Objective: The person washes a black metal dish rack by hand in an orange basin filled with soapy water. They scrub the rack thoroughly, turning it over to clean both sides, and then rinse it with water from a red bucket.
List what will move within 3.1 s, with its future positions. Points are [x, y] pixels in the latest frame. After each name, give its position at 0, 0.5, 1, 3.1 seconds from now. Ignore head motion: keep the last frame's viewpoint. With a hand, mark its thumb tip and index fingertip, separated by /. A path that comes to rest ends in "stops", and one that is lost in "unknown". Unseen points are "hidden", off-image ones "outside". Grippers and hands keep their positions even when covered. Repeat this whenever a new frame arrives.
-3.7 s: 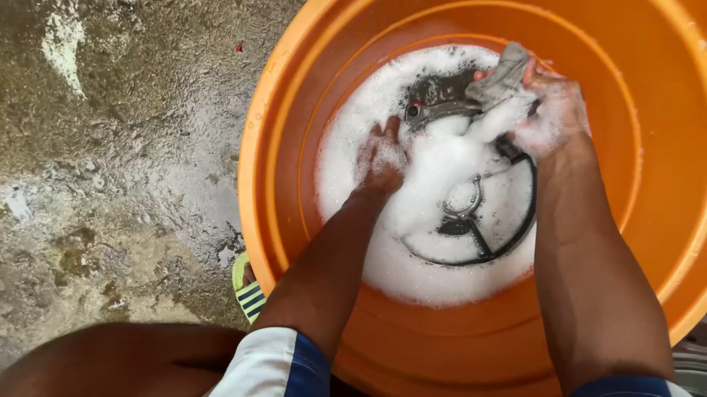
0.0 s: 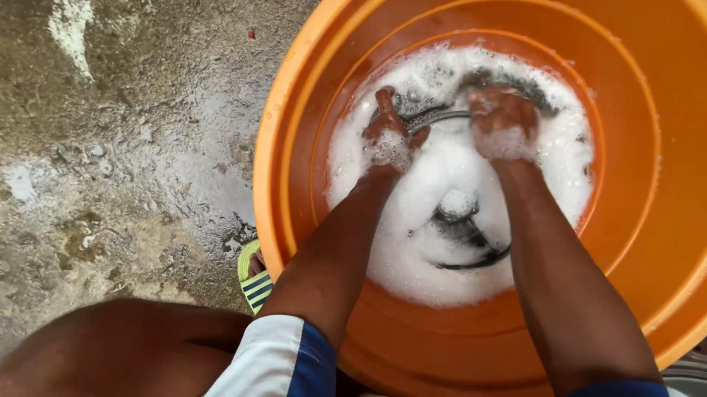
round black metal rack: [456, 190] [461, 192] [463, 189] [462, 174]
grey scrubbing cloth: [499, 99] [482, 98] [437, 104] hidden
left hand: [423, 129]/[396, 94] [409, 138]/[385, 94] [423, 124]/[390, 99] [408, 119]/[392, 95]
right hand: [500, 99]/[505, 112] [471, 102]/[465, 94] [426, 121]/[423, 125] [406, 101]/[411, 109]

